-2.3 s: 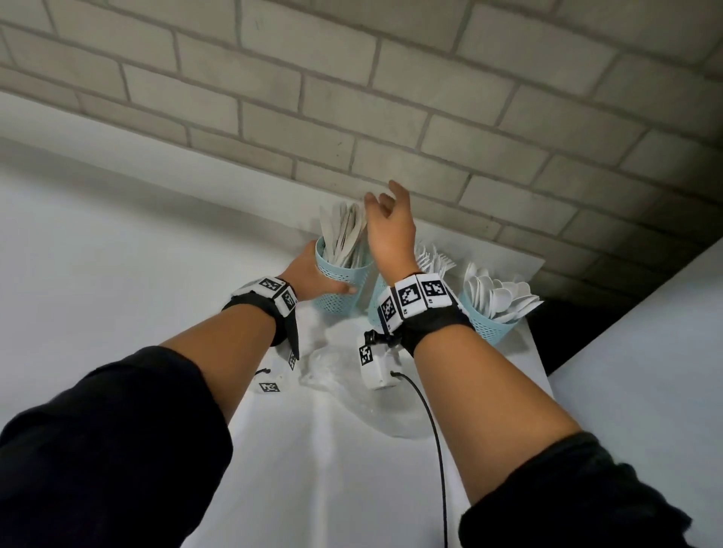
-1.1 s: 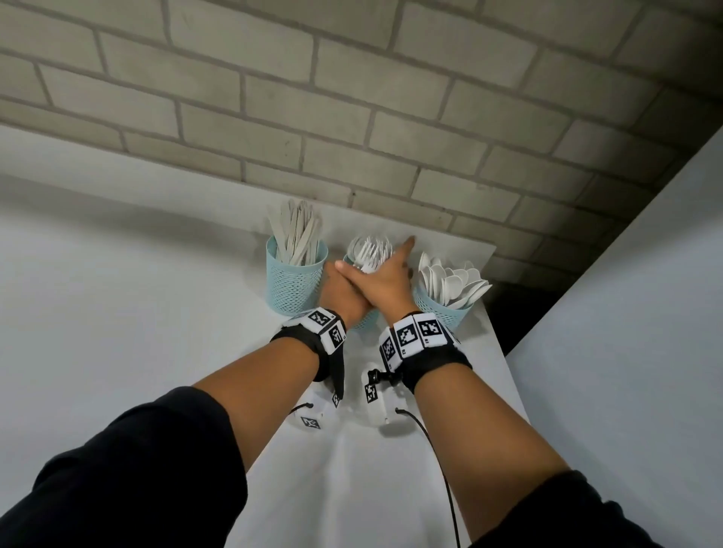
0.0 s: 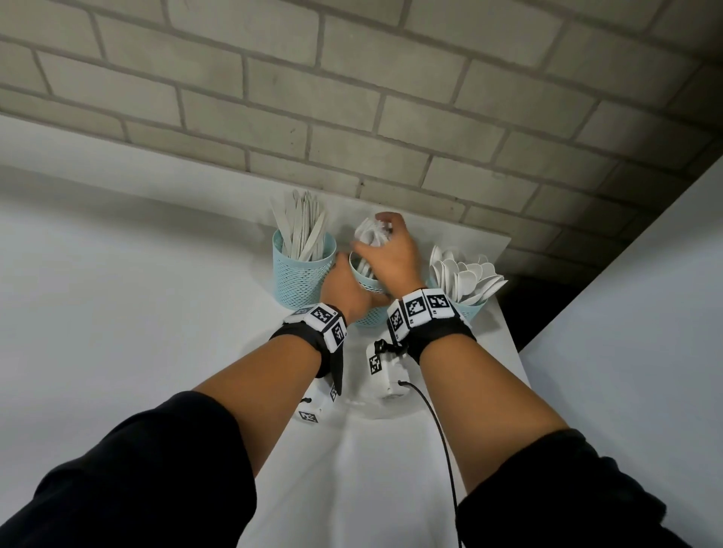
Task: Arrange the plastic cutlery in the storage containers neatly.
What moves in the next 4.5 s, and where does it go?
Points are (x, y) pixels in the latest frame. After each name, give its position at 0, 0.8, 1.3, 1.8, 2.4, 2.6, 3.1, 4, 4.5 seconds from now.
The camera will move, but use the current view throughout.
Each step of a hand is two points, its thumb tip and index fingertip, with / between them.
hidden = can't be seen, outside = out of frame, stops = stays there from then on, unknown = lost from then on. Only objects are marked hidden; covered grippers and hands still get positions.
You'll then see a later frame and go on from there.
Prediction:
bunch of white plastic forks: (371, 241) (374, 237) (378, 237) (373, 241) (371, 252) (373, 254) (381, 251) (390, 249) (390, 249)
bunch of white plastic spoons: (464, 278) (464, 278) (464, 278) (464, 278) (464, 278) (464, 278) (464, 278) (463, 280) (452, 260)
left hand: (391, 298)/(353, 258) (392, 297)/(352, 253) (394, 298)/(356, 255) (392, 296)/(355, 255) (390, 295)/(356, 257) (393, 297)/(357, 256) (395, 296)/(354, 255) (491, 332)/(449, 304) (473, 319)/(429, 270)
right hand: (352, 240)/(377, 217) (351, 239)/(415, 196) (377, 220)/(422, 174) (359, 226)/(382, 197) (372, 223)/(380, 225) (378, 222)/(374, 209) (375, 232)/(383, 214) (459, 258)/(509, 233) (424, 263)/(457, 228)

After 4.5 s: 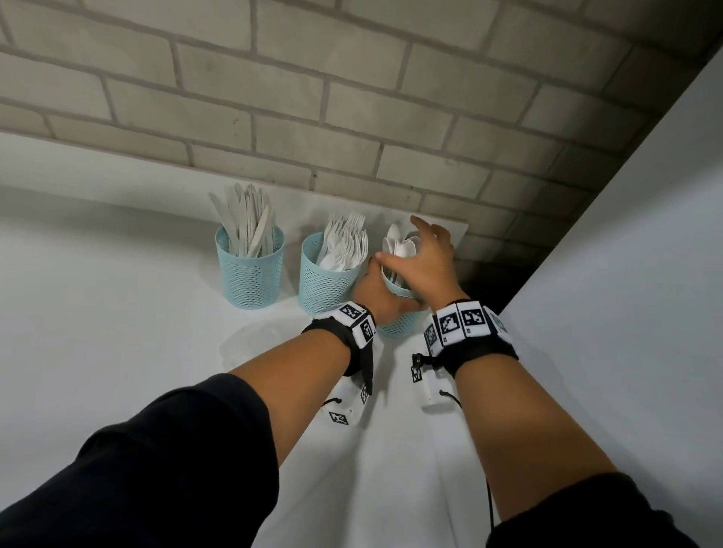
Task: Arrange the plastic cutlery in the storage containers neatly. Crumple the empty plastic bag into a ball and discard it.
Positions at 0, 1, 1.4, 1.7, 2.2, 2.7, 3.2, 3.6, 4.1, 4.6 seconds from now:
bunch of white plastic spoons: (399, 249) (403, 254) (402, 254) (409, 257) (397, 246) (401, 251) (405, 256) (406, 256) (405, 258) (420, 266)
left hand: (427, 307)/(385, 261) (421, 308)/(384, 260) (421, 310)/(383, 261) (422, 308)/(387, 263) (421, 307)/(382, 254) (419, 307)/(387, 258) (420, 307)/(390, 259) (423, 308)/(385, 267) (387, 285)/(364, 306) (272, 294)/(236, 296)
right hand: (376, 254)/(409, 217) (378, 253)/(411, 213) (382, 243)/(414, 209) (409, 235)/(416, 225) (375, 247)/(395, 217) (385, 244)/(404, 207) (393, 251)/(399, 238) (396, 237)/(406, 222) (414, 218)/(411, 213) (326, 296)/(350, 298)

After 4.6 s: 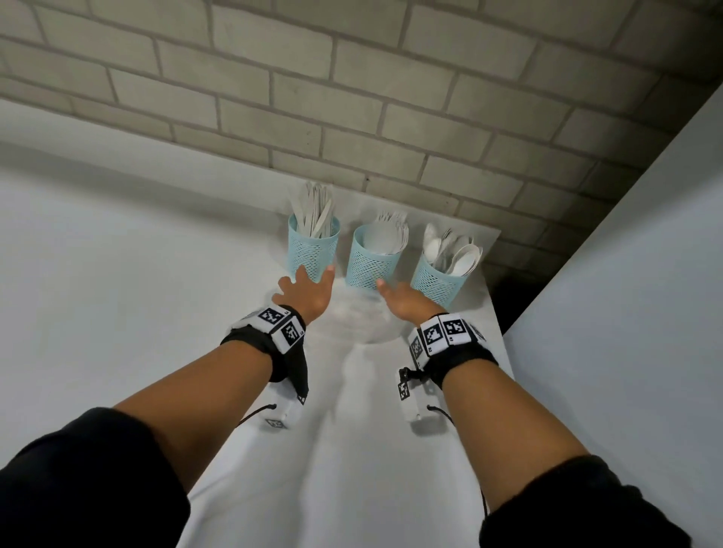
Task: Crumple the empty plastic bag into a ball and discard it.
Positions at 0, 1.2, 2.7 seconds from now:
clear plastic bag: (357, 319) (370, 297) hidden
left hand: (330, 266)/(300, 268) (369, 253)/(373, 271) (385, 250)/(391, 262)
right hand: (370, 274)/(389, 283) (393, 257)/(352, 282) (392, 247)/(363, 259)

